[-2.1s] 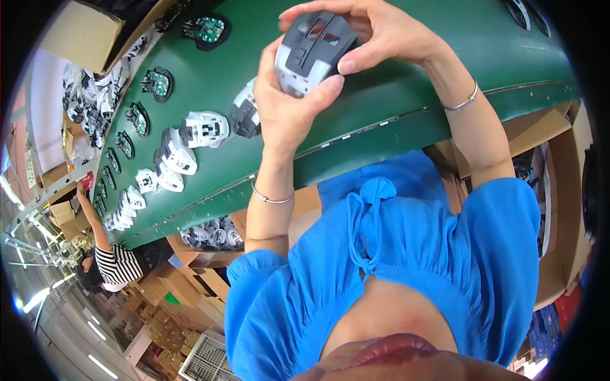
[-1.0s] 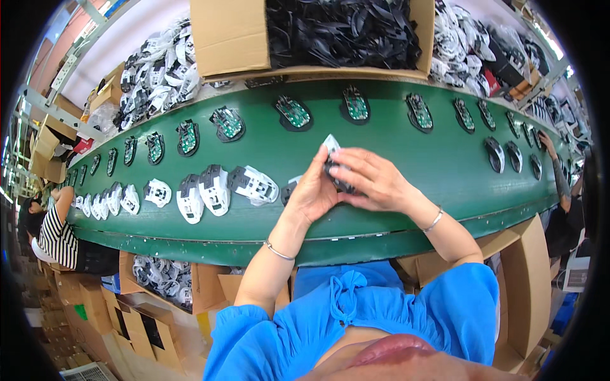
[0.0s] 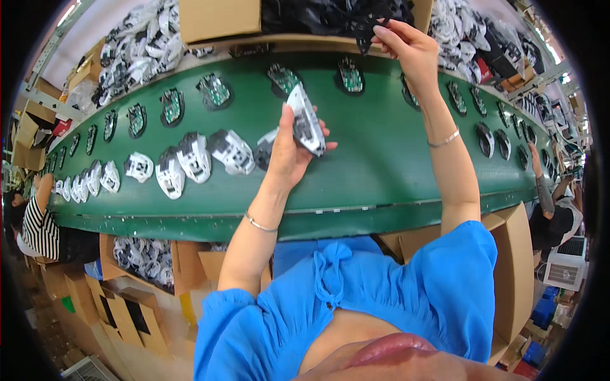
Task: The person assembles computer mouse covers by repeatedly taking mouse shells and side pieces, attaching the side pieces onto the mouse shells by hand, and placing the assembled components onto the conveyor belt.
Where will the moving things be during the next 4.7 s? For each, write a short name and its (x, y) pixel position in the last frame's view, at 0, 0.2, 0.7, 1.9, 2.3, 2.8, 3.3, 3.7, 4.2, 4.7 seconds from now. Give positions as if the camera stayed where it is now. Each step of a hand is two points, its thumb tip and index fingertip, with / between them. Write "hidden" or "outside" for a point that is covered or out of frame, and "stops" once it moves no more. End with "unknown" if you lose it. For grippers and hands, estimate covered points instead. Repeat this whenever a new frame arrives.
white and gray mouse shell: (306, 120) (320, 130) (320, 144) (327, 132) (334, 131) (343, 144) (355, 168) (354, 164) (351, 166) (454, 130)
black plastic side piece: (365, 30) (387, 92) (333, 122) (348, 130) (354, 135) (355, 158) (360, 188) (349, 176) (346, 178) hidden
left hand: (277, 106)/(316, 109) (292, 104)/(334, 117) (298, 108)/(341, 110) (345, 161)/(322, 112) (351, 161)/(329, 115) (341, 177)/(336, 127) (349, 190)/(344, 154) (344, 187)/(336, 142) (341, 175)/(331, 156) (294, 156)/(287, 121)
right hand: (380, 31)/(378, 24) (393, 96)/(383, 85) (340, 132)/(344, 102) (339, 133)/(345, 108) (348, 146)/(353, 115) (358, 157)/(355, 140) (365, 187)/(355, 152) (367, 175)/(359, 155) (354, 180)/(353, 155) (451, 139)/(465, 123)

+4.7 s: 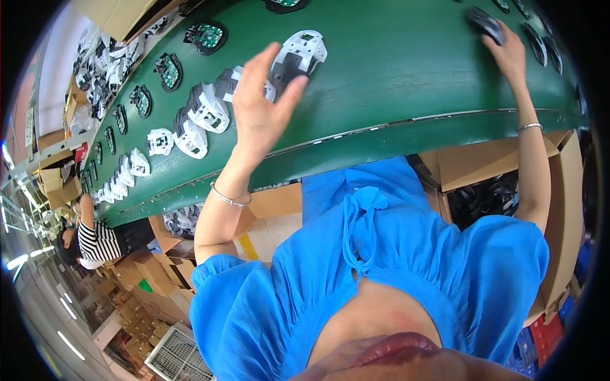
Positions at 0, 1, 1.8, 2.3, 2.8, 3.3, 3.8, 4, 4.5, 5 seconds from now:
white and gray mouse shell: (486, 26) (534, 52) stops
white and gray mouse shell: (298, 57) (267, 50) (232, 60) (245, 67) (245, 50) (264, 64) (302, 81) (303, 81) (307, 75) (302, 80)
black plastic side piece: hidden hidden (240, 14) (248, 49) (251, 40) (278, 74) (310, 93) (314, 91) stops
left hand: (301, 80)/(277, 47) (273, 66)/(248, 38) (202, 54)/(236, 47) (207, 52)/(246, 38) (270, 69)/(250, 39) (285, 99)/(265, 47) (304, 111)/(297, 73) (302, 116)/(288, 73) (301, 105)/(291, 77) (304, 107)/(292, 81)
right hand: (485, 36)/(497, 19) outside (237, 9)/(250, 9) (248, 49)/(258, 41) (252, 46)/(256, 26) (266, 60)/(260, 31) (307, 92)/(297, 67) (316, 82)/(313, 59) (319, 91)/(314, 62) (317, 95)/(317, 67)

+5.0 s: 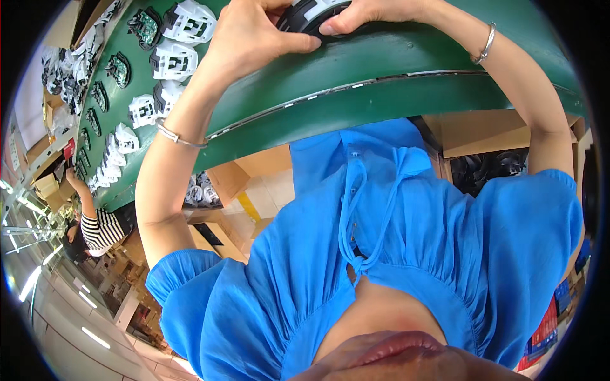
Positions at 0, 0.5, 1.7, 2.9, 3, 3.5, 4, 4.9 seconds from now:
white and gray mouse shell: (313, 13) (334, 31) (328, 31) (233, 24) (216, 23) (219, 15) (216, 16) (209, 23)
black plastic side piece: (327, 23) (356, 44) (332, 49) hidden hidden hidden hidden hidden
left hand: (317, 43)/(299, 15) (328, 52)/(317, 2) (307, 66)/(303, 15) (196, 13)/outside (185, 16)/outside (197, 7)/outside (184, 12)/outside (158, 27)/(222, 6)
right hand: (333, 31)/(331, 0) (353, 43)/outside (368, 40)/outside (262, 66)/(210, 41) outside unknown

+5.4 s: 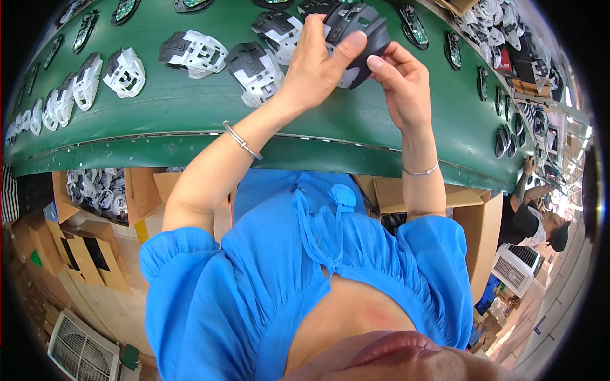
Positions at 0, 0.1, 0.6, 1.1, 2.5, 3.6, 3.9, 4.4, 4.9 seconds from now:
white and gray mouse shell: (353, 43) (355, 49) (368, 48) (380, 72) (381, 67) (484, 114) stops
white and gray mouse shell: (315, 9) (315, 9) (315, 9) (315, 9) (315, 9) (315, 9) (347, 31) (281, 42) (285, 44)
black plastic side piece: (374, 50) (370, 51) (382, 69) (389, 98) (399, 63) hidden hidden hidden hidden
black plastic side piece: hidden hidden hidden hidden hidden hidden hidden (383, 69) (378, 83)
white and gray mouse shell: (278, 34) (278, 34) (278, 34) (278, 34) (278, 34) outside (235, 4) stops
white and gray mouse shell: (254, 72) (254, 72) (254, 72) (254, 72) (254, 72) (153, 33) (174, 39) stops
left hand: (368, 46)/(330, 19) (357, 33)/(342, 25) (377, 80)/(349, 27) (374, 110)/(366, 55) (333, 44)/(342, 41) (246, 57)/(272, 13) (342, 41)/(360, 4) (289, 70)/(304, 46) (295, 67)/(276, 20)
right hand: (369, 57)/(366, 51) (374, 58)/(368, 52) (385, 66)/(373, 55) (390, 101)/(374, 63) (390, 80)/(380, 63) outside outside (388, 81)/(397, 77) (389, 89)/(390, 81)

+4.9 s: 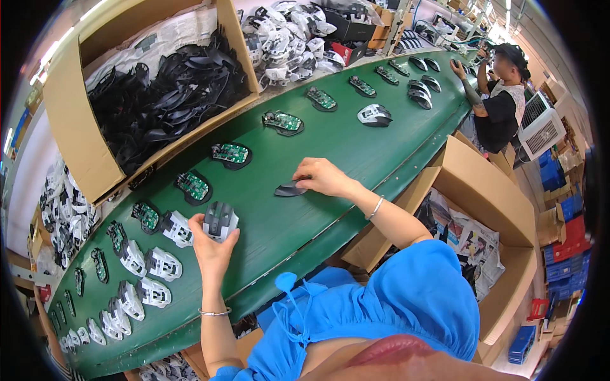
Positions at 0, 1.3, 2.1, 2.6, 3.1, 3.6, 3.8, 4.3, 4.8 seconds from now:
white and gray mouse shell: (220, 222) (203, 228) (203, 221) (207, 223) (203, 225) (199, 229) (202, 236) (203, 239) (185, 238)
black plastic side piece: (290, 190) (215, 216) (220, 200) (223, 202) (224, 205) (221, 230) (226, 239) (226, 247) (200, 227)
left hand: (235, 232)/(204, 214) (212, 219)/(194, 209) (228, 226)/(196, 206) (229, 233)/(207, 213) (224, 242)/(196, 221) (225, 241)/(195, 218) (229, 254)/(197, 227) (235, 260)/(197, 233) (173, 236)/(189, 223)
right hand: (298, 186)/(295, 180) (219, 224)/(213, 218) (223, 220)/(210, 198) (227, 219)/(215, 202) (230, 223)/(222, 212) (219, 236)/(196, 193) (223, 243)/(198, 202) (220, 249)/(193, 209) (207, 231)/(209, 228)

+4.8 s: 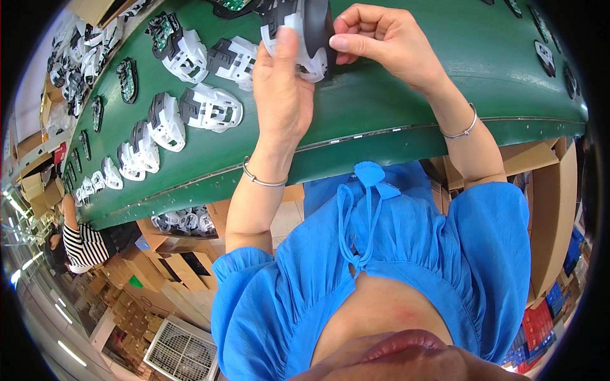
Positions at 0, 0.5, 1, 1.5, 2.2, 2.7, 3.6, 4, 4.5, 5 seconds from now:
white and gray mouse shell: (295, 38) (296, 39) (320, 35) (343, 46) (323, 49) (326, 40) (315, 41) (293, 34) (249, 49) (256, 56)
black plastic side piece: (321, 30) (326, 32) (354, 38) (372, 66) (354, 69) (354, 64) hidden hidden hidden hidden
black plastic side piece: hidden hidden hidden hidden hidden hidden hidden hidden outside (331, 13)
left hand: (270, 31)/(300, 20) (282, 34)/(311, 22) (356, 74)/(309, 31) (365, 95)/(333, 42) (356, 86)/(318, 36) (355, 62)/(328, 27) (313, 41)/(331, 22) (253, 29)/(312, 14) (172, 54)/outside (175, 61)/outside
right hand: (333, 40)/(337, 37) (335, 35)/(341, 32) (343, 33)/outside (372, 69)/(329, 7) (364, 67)/(314, 6) (350, 30)/(321, 4) unknown

